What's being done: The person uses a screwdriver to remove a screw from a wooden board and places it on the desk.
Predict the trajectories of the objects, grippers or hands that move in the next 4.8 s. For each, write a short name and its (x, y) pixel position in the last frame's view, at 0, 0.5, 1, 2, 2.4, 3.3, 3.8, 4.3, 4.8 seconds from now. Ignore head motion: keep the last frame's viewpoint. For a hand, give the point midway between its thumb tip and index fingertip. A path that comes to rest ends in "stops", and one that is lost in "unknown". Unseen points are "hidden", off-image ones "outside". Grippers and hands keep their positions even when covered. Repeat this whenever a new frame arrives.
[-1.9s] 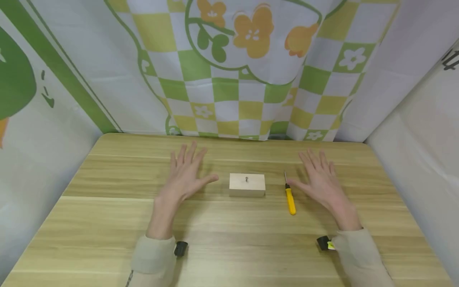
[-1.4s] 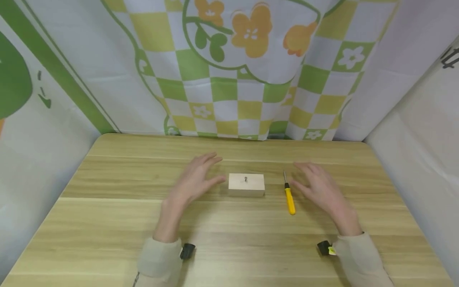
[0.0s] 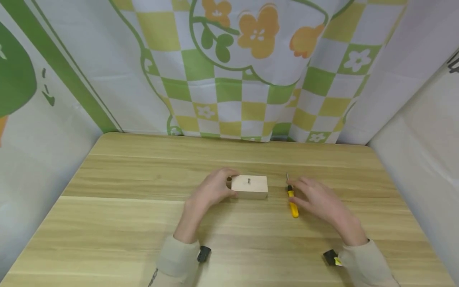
yellow-handled screwdriver: (292, 197) (292, 197) (291, 197) (290, 199) (291, 196) (294, 179) (274, 171) (258, 166) (250, 165)
right hand: (280, 190) (281, 199) (281, 205) (281, 208) (282, 200) (285, 178) (267, 169) (251, 161) (245, 161)

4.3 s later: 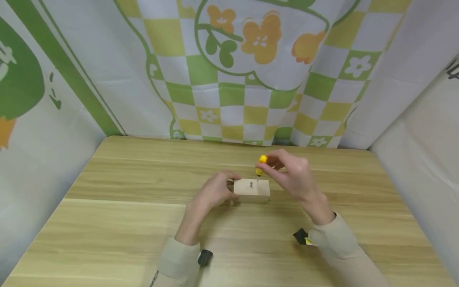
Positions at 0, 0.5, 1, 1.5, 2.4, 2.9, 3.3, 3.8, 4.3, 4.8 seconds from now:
right hand: (254, 164) (248, 163) (251, 159) (249, 159) (251, 155) (243, 155) (243, 153) (243, 153) (239, 153) (244, 154)

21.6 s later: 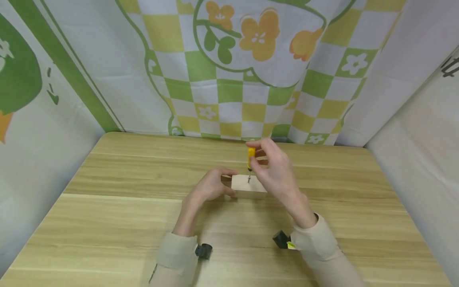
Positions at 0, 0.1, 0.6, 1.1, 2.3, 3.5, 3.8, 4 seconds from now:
yellow-handled screwdriver: (250, 162) (250, 162) (253, 162) (254, 159) (252, 161) (256, 163) (262, 159) (274, 154)
left hand: (232, 182) (232, 183) (232, 183) (232, 183) (232, 183) (234, 182) (237, 176) (241, 177)
right hand: (243, 152) (241, 152) (244, 152) (245, 145) (243, 152) (253, 155) (262, 153) (273, 150)

